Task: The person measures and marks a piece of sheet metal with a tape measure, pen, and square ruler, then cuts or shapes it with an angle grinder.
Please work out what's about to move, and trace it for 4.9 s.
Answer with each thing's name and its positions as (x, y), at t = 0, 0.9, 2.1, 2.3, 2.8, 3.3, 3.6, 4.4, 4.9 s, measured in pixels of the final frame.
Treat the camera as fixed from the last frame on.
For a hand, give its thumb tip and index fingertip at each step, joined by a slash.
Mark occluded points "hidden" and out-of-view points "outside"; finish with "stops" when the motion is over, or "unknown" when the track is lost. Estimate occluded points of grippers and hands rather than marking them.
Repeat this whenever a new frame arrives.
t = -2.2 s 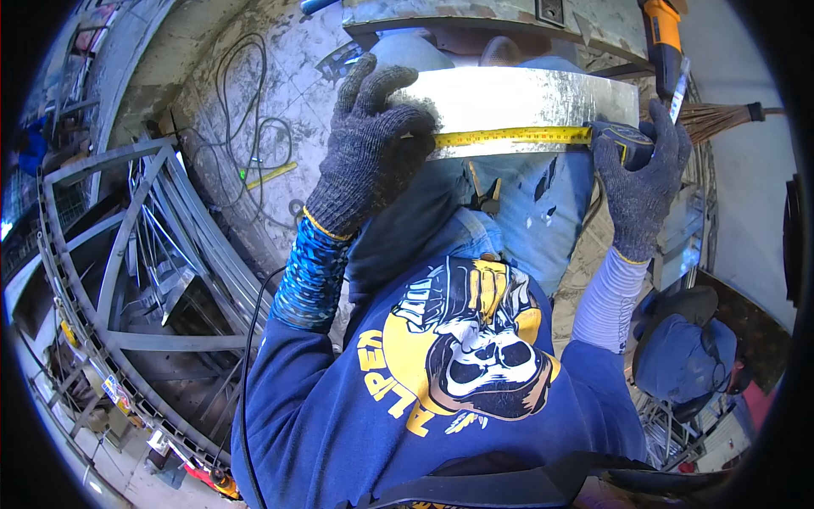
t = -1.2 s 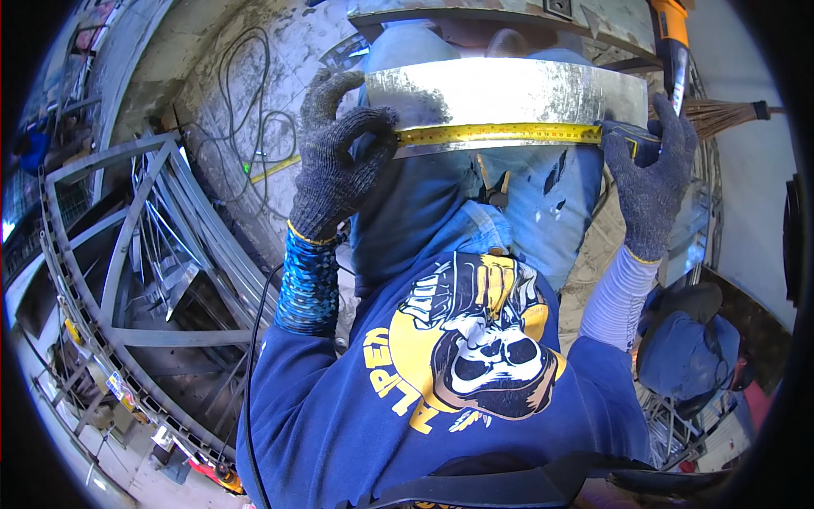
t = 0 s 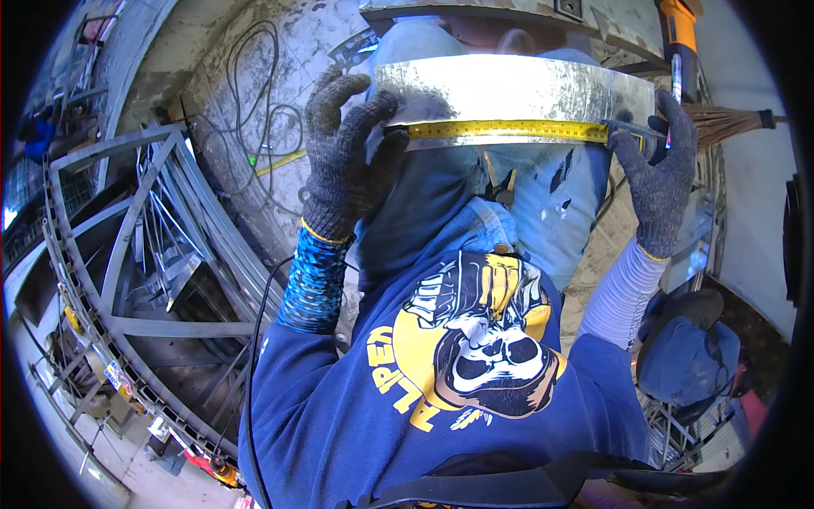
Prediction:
shiny sheet metal strip: (515, 97) (514, 96) (520, 92) (524, 80) (528, 83) (528, 70) (519, 88) (502, 92) (515, 97)
yellow and black tape measure: (633, 137) (634, 139) (654, 149) (652, 149) (649, 154) (651, 156) (651, 158) (652, 148) (656, 150)
white marker pen: (675, 92) (674, 86) (584, 123) (571, 123) (572, 123) (587, 122) (587, 128) (588, 123) (594, 142)
left hand: (394, 131)/(395, 110) (398, 128)/(406, 106) (461, 127)/(481, 102) (507, 153)/(537, 107) (530, 151)/(524, 127) (546, 167)/(560, 152) (485, 136)/(487, 130) (399, 138)/(394, 106) (390, 140)/(393, 116)
right hand: (615, 133)/(658, 93) (614, 132)/(656, 94) (634, 126)/(595, 112) (601, 124)/(577, 113) (600, 117)/(568, 118) (611, 109)/(590, 112) (629, 117)/(598, 129) (637, 120)/(611, 109) (587, 133)/(600, 138)

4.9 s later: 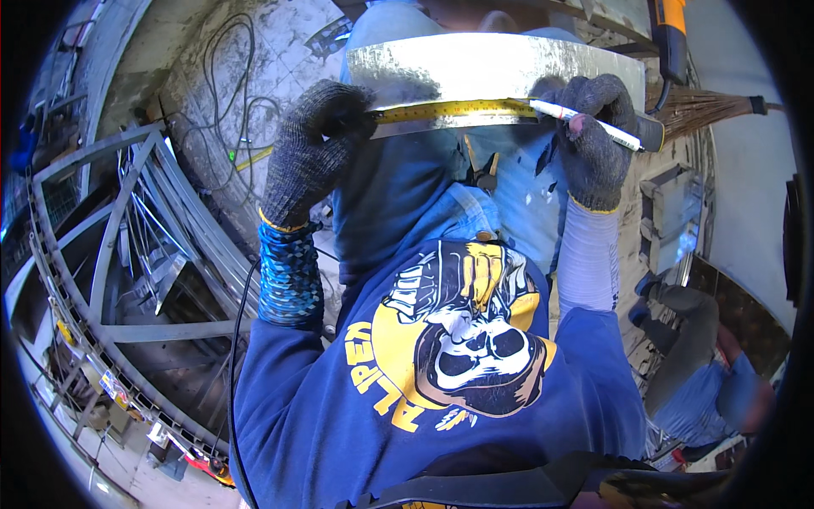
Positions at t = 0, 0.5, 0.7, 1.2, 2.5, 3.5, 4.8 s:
shiny sheet metal strip: (493, 76) (493, 79) (494, 79) (499, 80) (493, 78) (498, 78) (513, 78)
yellow and black tape measure: (646, 131) (645, 127) (637, 129) (643, 134) (628, 131) (615, 158) (614, 158)
white marker pen: (580, 122) (576, 121) (563, 130) (584, 140) (534, 163) (530, 158) (625, 187)
left hand: (364, 127)/(366, 101) (363, 135)/(370, 113) (367, 134)/(372, 114) (372, 134)/(379, 115) (426, 113)/(427, 98) stops
right hand: (572, 113)/(586, 118) (569, 119)/(570, 106) (543, 130)/(546, 107) (557, 130)/(567, 112) (497, 162)/(507, 139) (492, 154)/(505, 135) (584, 162)/(642, 154)

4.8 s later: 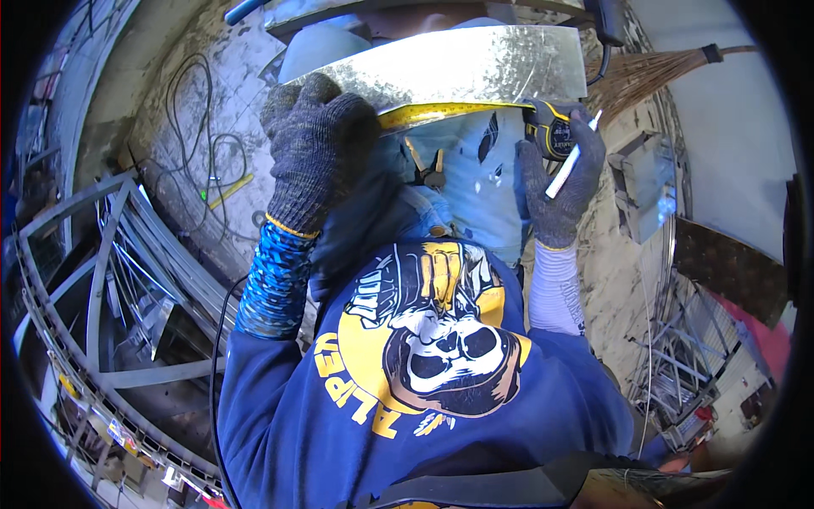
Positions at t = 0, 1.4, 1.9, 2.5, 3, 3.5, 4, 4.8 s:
shiny sheet metal strip: (439, 74) (427, 73) (423, 73) (420, 72) (410, 77) (413, 77) (408, 79) (417, 75)
yellow and black tape measure: (553, 130) (547, 92) (530, 87) (551, 122) stops
white marker pen: (572, 157) (575, 86) (538, 106) (465, 128) (470, 138) (474, 136) stops
left hand: (365, 121)/(362, 115) (362, 125)/(366, 103) (363, 119)/(362, 102) (360, 122)/(363, 103) (331, 138)/(326, 123) (329, 141)/(324, 126) (305, 156)/(319, 129) (338, 143)/(336, 124)
right hand: (526, 141)/(583, 120) (532, 81)/(564, 44) (507, 76)/(527, 50) (434, 133)/(426, 110) (429, 151)/(428, 120) (434, 145)/(435, 117) stops

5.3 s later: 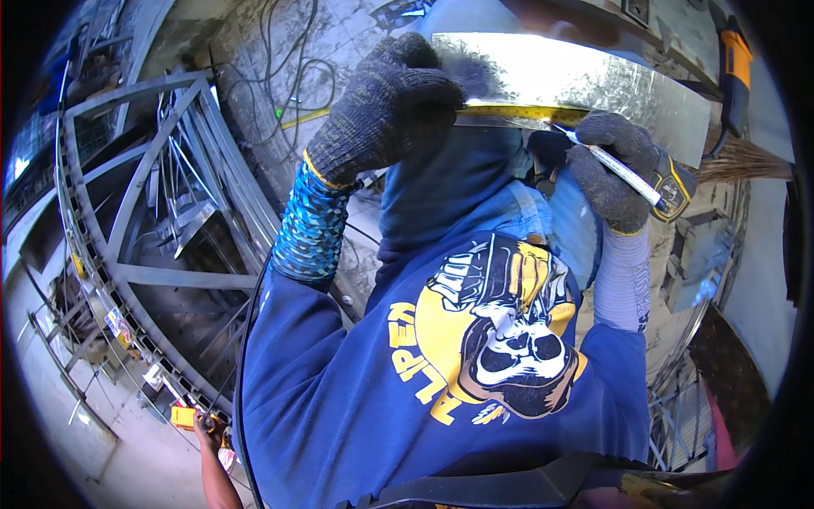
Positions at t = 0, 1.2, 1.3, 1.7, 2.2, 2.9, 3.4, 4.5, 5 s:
shiny sheet metal strip: (566, 79) (552, 81) (551, 81) (550, 84) (553, 86) (556, 84) (562, 82) stops
white marker pen: (610, 163) (601, 152) (601, 153) (596, 156) (608, 157) (600, 167) (596, 168) (576, 182) (571, 189)
left hand: (442, 108)/(463, 92) (424, 119)/(434, 96) (424, 117)/(432, 96) (427, 123)/(430, 103) (425, 130)/(435, 101) (445, 115)/(455, 99) (500, 108)/(509, 101) (508, 111)/(509, 93) (508, 112)/(510, 88)
right hand: (571, 151)/(582, 130) (554, 147)/(568, 128) (555, 146)/(569, 128) (549, 155)/(561, 132) (565, 150)/(574, 130) (555, 159)/(568, 132) (551, 157)/(566, 131) (533, 170)/(543, 146) (530, 168)/(544, 152)

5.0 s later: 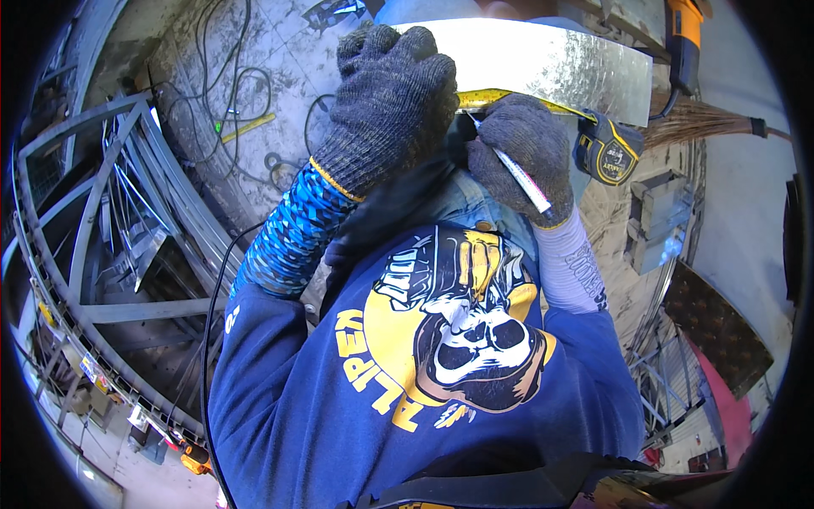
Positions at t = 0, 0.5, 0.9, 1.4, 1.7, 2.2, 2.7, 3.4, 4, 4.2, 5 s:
shiny sheet metal strip: (501, 61) (502, 62) (502, 62) (501, 61) (501, 62) (501, 60) (502, 60) (494, 67) (483, 68) (480, 65) (479, 78)
yellow and black tape measure: (609, 150) (608, 150) (609, 150) (609, 150) (609, 150) (608, 149) (613, 150) (618, 138) (623, 59) (622, 51) (619, 48)
white marker pen: (515, 169) (510, 170) (508, 169) (509, 171) (510, 169) (509, 171) (534, 163) (632, 174) (656, 94) stops
left hand: (441, 98)/(441, 73) (442, 99)/(441, 76) (441, 98)/(442, 71) (441, 99)/(441, 70) (440, 99)/(443, 73) (440, 99)/(443, 74) (445, 96)/(442, 80) (384, 105)/(384, 79) (356, 41)/(347, 34) (366, 38)/(351, 27) (356, 40)/(352, 20)
right hand: (469, 153)/(482, 134) (468, 150)/(479, 135) (468, 149)/(477, 133) (466, 151)/(477, 134) (468, 152)/(478, 134) (468, 148)/(476, 132) (485, 153)/(499, 132) (589, 148)/(639, 125) (608, 73)/(641, 43) (611, 66)/(647, 41) (614, 66)/(648, 37)

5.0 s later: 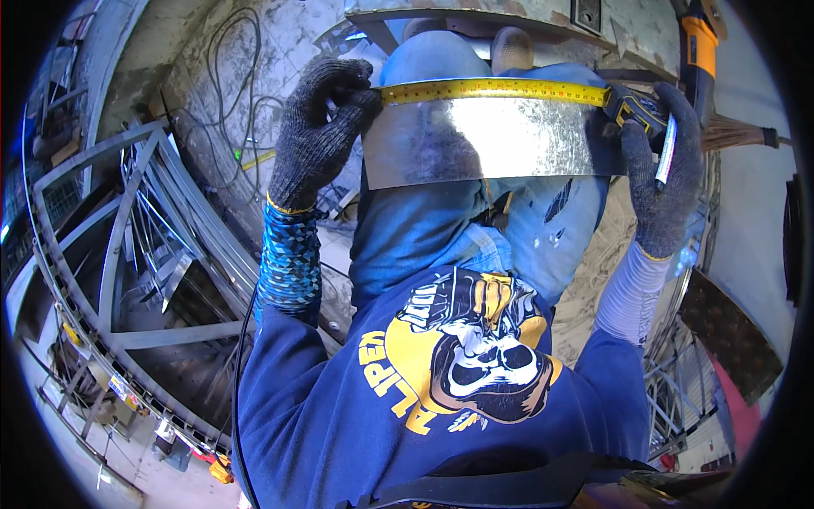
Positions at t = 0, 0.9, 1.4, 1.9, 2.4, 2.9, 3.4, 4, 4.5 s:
shiny sheet metal strip: (493, 137) (513, 130) (516, 130) (502, 131) (506, 129) (518, 122) (520, 126) (515, 129) (500, 129)
yellow and black tape measure: (633, 109) (654, 117) (671, 123) (653, 116) (648, 93) (649, 91) (646, 92) (643, 93) (628, 97)
white marker pen: (668, 149) (673, 138) (691, 142) (683, 137) (683, 117) (676, 108) (677, 96) (663, 87) (644, 114)
left hand: (372, 102)/(366, 78) (383, 95)/(387, 85) (378, 97)/(379, 91) (376, 96)/(380, 90) (371, 98)/(376, 88) (373, 104)/(371, 93) (363, 95)/(369, 81) (380, 100)/(379, 80) (380, 103)/(380, 90)
right hand: (627, 121)/(664, 87) (636, 110)/(669, 84) (660, 114)/(680, 89) (648, 112)/(665, 82) (642, 89)/(665, 60) (639, 82)/(656, 52) (646, 83)/(652, 59) (628, 80)/(643, 55) (621, 84)/(641, 58)

